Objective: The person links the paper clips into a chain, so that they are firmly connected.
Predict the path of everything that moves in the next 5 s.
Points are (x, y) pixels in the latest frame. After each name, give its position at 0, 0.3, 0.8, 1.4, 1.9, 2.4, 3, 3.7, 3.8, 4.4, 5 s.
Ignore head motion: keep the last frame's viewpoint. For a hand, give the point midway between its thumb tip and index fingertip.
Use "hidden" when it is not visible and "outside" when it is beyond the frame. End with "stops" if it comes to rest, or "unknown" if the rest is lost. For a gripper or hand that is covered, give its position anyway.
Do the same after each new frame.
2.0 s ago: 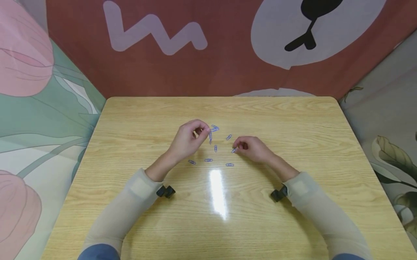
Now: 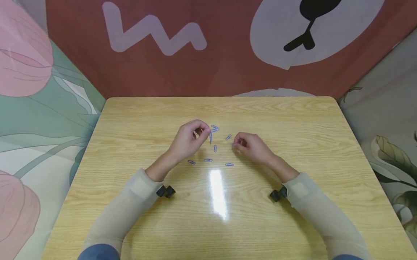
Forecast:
blue paper clip: (234, 145) (235, 142) (233, 139) (228, 138) (222, 136) (219, 134) stops
right hand: (236, 146) (237, 143) (238, 139) (234, 138) (228, 137) stops

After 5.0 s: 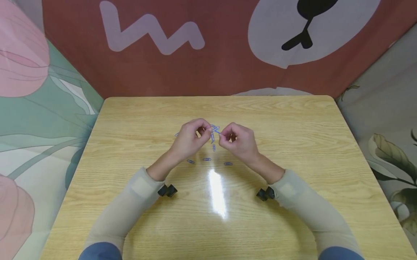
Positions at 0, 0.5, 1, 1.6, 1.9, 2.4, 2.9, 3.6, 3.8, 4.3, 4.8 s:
right hand: (225, 136) (225, 135) (224, 136) (225, 135) (224, 135) (223, 135) (222, 137) (224, 136) (225, 134) (227, 130) (224, 126)

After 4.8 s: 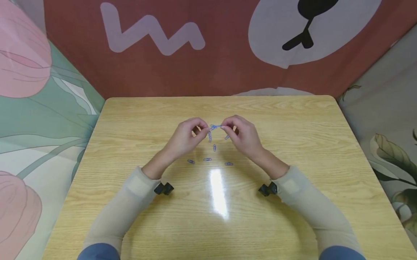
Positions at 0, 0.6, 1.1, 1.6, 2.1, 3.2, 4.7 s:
blue paper clip: (219, 126) (217, 127) (216, 127) (214, 127) stops
blue paper clip: (229, 164) (229, 164) (229, 164) (229, 164) (229, 164) (228, 164) (225, 147)
right hand: (224, 126) (221, 127) (220, 127) (218, 127) (226, 128) (232, 163) (231, 148)

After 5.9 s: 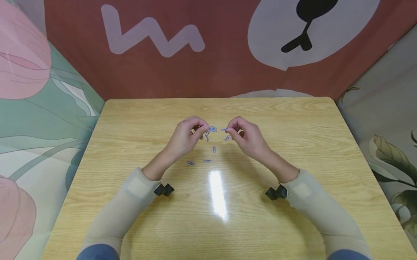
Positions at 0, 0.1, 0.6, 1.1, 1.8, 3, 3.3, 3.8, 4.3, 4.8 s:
blue paper clip: (223, 129) (223, 130) (219, 128) (218, 129) stops
right hand: (229, 130) (228, 130) (225, 128) (222, 129) (225, 130) (223, 131) stops

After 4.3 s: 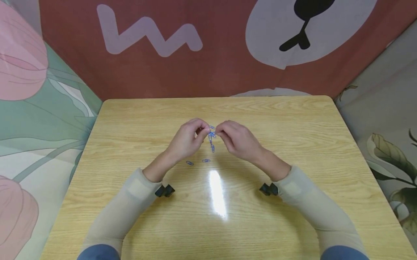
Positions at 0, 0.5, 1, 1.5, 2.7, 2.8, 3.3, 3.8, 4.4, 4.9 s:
right hand: (219, 132) (220, 131) (217, 132) (219, 131) (223, 129) (223, 128) (221, 129) (220, 128) (220, 127) (223, 125)

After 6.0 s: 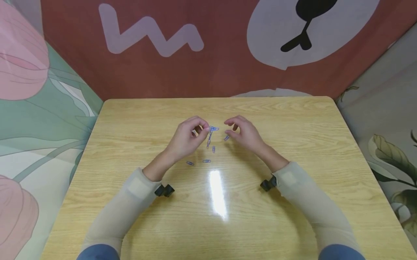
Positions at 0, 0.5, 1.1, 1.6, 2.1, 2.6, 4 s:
blue paper clip: (227, 137) (227, 137) (226, 138) (226, 139) (228, 138) (225, 133) (221, 131)
right hand: (227, 127) (228, 132) (226, 138) (230, 139) (231, 135) (228, 132) (227, 128)

